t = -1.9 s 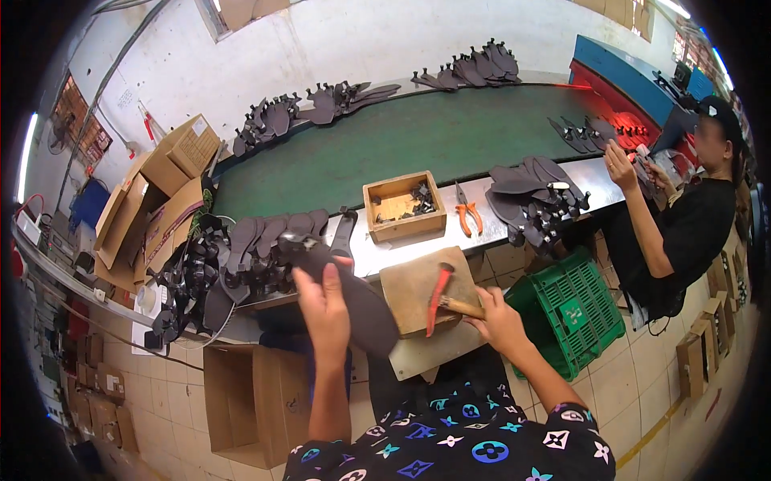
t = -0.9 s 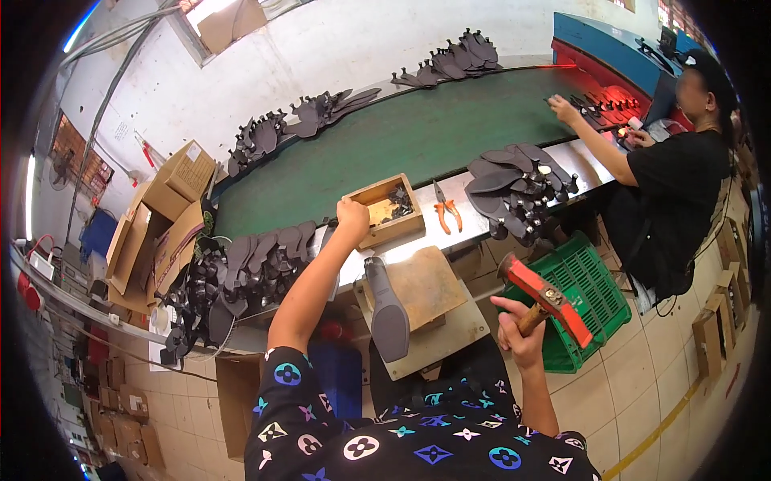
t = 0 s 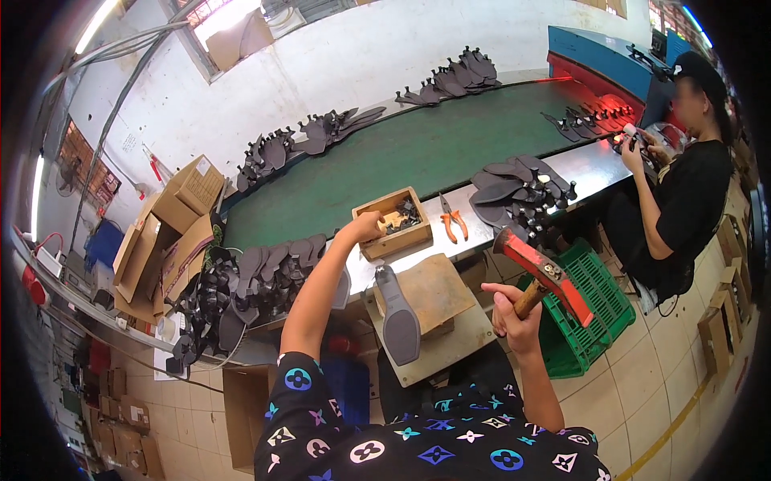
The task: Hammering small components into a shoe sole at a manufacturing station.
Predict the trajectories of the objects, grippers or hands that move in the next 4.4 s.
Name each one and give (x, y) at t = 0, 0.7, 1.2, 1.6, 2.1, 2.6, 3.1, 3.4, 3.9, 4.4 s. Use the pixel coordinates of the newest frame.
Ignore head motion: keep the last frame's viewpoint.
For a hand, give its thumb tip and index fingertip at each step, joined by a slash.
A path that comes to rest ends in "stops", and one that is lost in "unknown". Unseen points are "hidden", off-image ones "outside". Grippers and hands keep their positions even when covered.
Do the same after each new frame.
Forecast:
red-headed hammer with wooden handle: (537, 289) (531, 274) (549, 258) (550, 270) (429, 237) (408, 267) (417, 265) (425, 286) (431, 279) (441, 275)
dark heeled shoe sole: (396, 315) (396, 315) (396, 315) (396, 315) (401, 319) (429, 330) (421, 333) (422, 334) (424, 335) (432, 348)
small black heel tip: hidden (401, 212) (450, 299) (455, 319) (413, 272) (413, 277) (413, 281) (413, 283) (413, 285) (413, 299)
left hand: (381, 231)/(382, 225) (396, 216)/(389, 201) (445, 314)/(384, 263) (442, 338)/(398, 295) (393, 278)/(385, 270) (410, 289)/(405, 276) (410, 289)/(409, 277) (409, 290)/(412, 278) (420, 299)/(388, 256) (413, 313)/(410, 309)
right hand: (497, 296)/(485, 288) (493, 288)/(485, 277) (466, 311)/(459, 290) (469, 326)/(464, 310) (420, 278)/(420, 271) (413, 281)/(412, 273) (423, 287)/(423, 276) (439, 310)/(439, 294) (435, 307)/(434, 285) (449, 300)/(447, 278)

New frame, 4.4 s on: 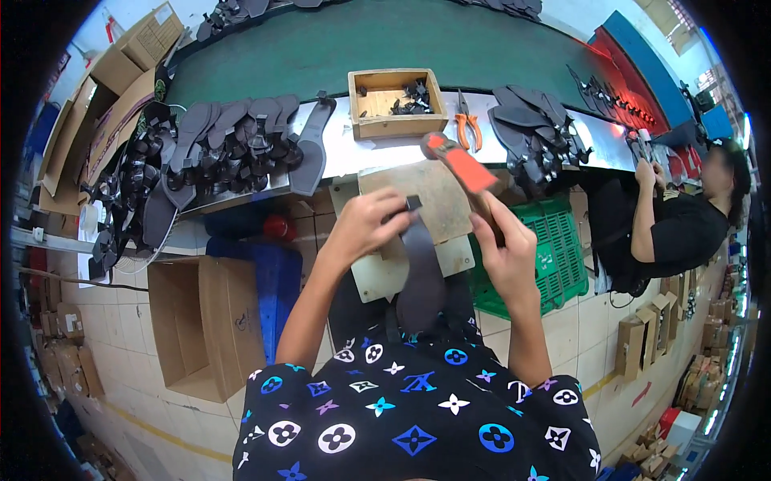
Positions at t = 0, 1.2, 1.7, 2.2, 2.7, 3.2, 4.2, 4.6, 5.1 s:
red-headed hammer with wooden handle: (470, 186) (432, 208) (432, 208) (432, 208) (432, 208) (432, 208) (432, 208) (432, 208) (537, 296)
dark heeled shoe sole: (420, 267) (467, 363) (466, 361) (436, 291) (160, 144) hidden hidden hidden hidden
dark heeled shoe sole: hidden hidden hidden hidden hidden (514, 55) (525, 69) (328, 157) (409, 218)
dark heeled shoe sole: hidden hidden hidden hidden hidden hidden (476, 95) (478, 120) (478, 120)
small black heel tip: (413, 202) (483, 309) (476, 307) (408, 219) hidden hidden hidden hidden hidden
left hand: (411, 219)/(405, 213) (480, 327)/(486, 340) (473, 326)/(478, 341) (413, 237)/(404, 237) (161, 157)/(145, 160) (328, 120)/(299, 71) (326, 126)/(312, 44) (356, 181)/(331, 129) (389, 137)/(374, 124)
right hand: (473, 220)/(478, 194) (520, 293)/(467, 318) (515, 296)/(454, 304) (461, 251)/(445, 232) (569, 152)/(570, 152) (523, 61)/(508, 68) (505, 62)/(508, 62) (425, 233)/(450, 190) (511, 296)/(504, 306)

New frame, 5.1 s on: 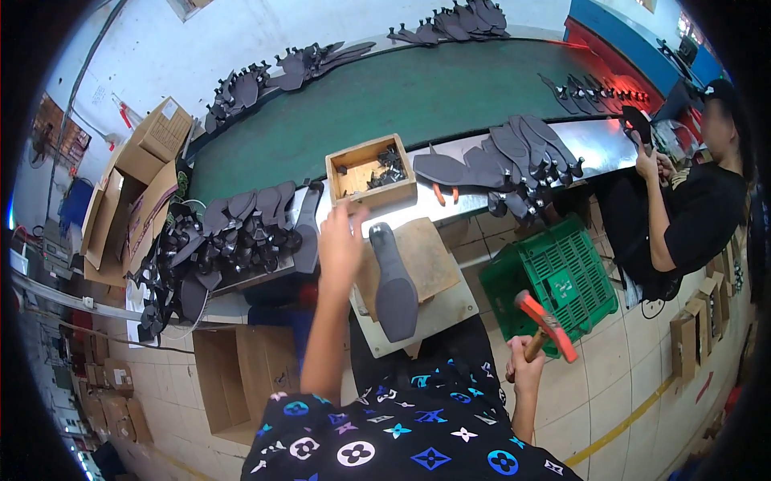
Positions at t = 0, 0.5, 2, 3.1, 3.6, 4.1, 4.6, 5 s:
red-headed hammer with wooden handle: (541, 333) (558, 285) (377, 232) (447, 278) (432, 253) (410, 287) stops
dark heeled shoe sole: (392, 283) (392, 283) (399, 304) (397, 304) (398, 309) (400, 415) (400, 423) (416, 368)
small black heel tip: hidden (373, 158) (384, 252) (381, 247) (373, 259) (358, 367) (350, 379) (390, 324)
left hand: (363, 213)/(350, 202) (369, 153)/(370, 152) (390, 253)/(382, 239) (396, 266)/(344, 214) (382, 263)/(379, 249) (402, 381)/(423, 388) (405, 400)/(413, 389) (408, 340)/(406, 328)
right hand: (516, 337)/(511, 347) (521, 289)/(529, 264) (401, 244)/(391, 230) (428, 299)/(427, 278) (429, 285)/(431, 262) (414, 358)/(398, 335) (409, 387)/(383, 358) (418, 336)/(408, 302)

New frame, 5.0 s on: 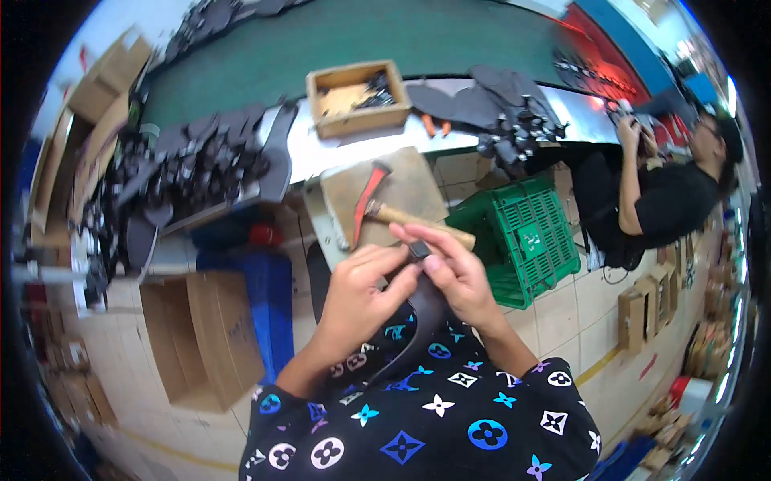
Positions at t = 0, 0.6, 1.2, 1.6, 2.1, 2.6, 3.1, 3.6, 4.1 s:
red-headed hammer with wooden handle: (401, 218) (401, 218) (401, 218) (401, 218) (413, 218) (498, 263) (489, 220) (536, 203) (516, 191)
dark heeled shoe sole: (424, 307) (542, 220) (547, 208) stops
dark heeled shoe sole: hidden (522, 86) (487, 81) (512, 82) (353, 190) (365, 222) stops
small black heel tip: (418, 249) (569, 208) (569, 203) (569, 200) stops
small black heel tip: hidden hidden hidden hidden hidden hidden (351, 89) (449, 209) (444, 225)
left hand: (414, 274)/(410, 261) (367, 183)/(345, 160) (380, 183)/(360, 156) (393, 185)/(372, 152) (342, 193)/(346, 199) (346, 113)/(346, 102) (351, 89)/(349, 84) (422, 241)/(439, 223) (436, 234)/(427, 210)
right hand: (424, 269)/(408, 232) (559, 214)/(558, 215) (485, 83)/(490, 73) (517, 80)/(515, 74) (412, 235)/(432, 205) (483, 271)/(483, 287) (471, 222)/(466, 229) (457, 220)/(446, 195) (459, 226)/(455, 220)

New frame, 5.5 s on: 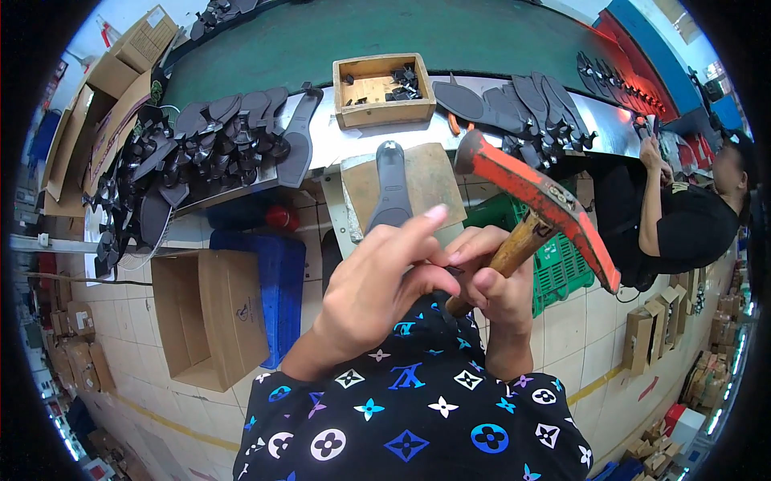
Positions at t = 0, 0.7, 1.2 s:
red-headed hammer with wooden handle: (530, 232) (452, 145) (401, 174)
dark heeled shoe sole: (392, 202) (393, 231) (402, 244)
small black heel tip: (451, 268) (407, 165) hidden
left hand: (449, 273)/(425, 197) (399, 173)/(386, 153) (398, 183)/(388, 165)
right hand: (467, 284)/(458, 259) (423, 169)/(422, 159) (422, 182)/(413, 167)

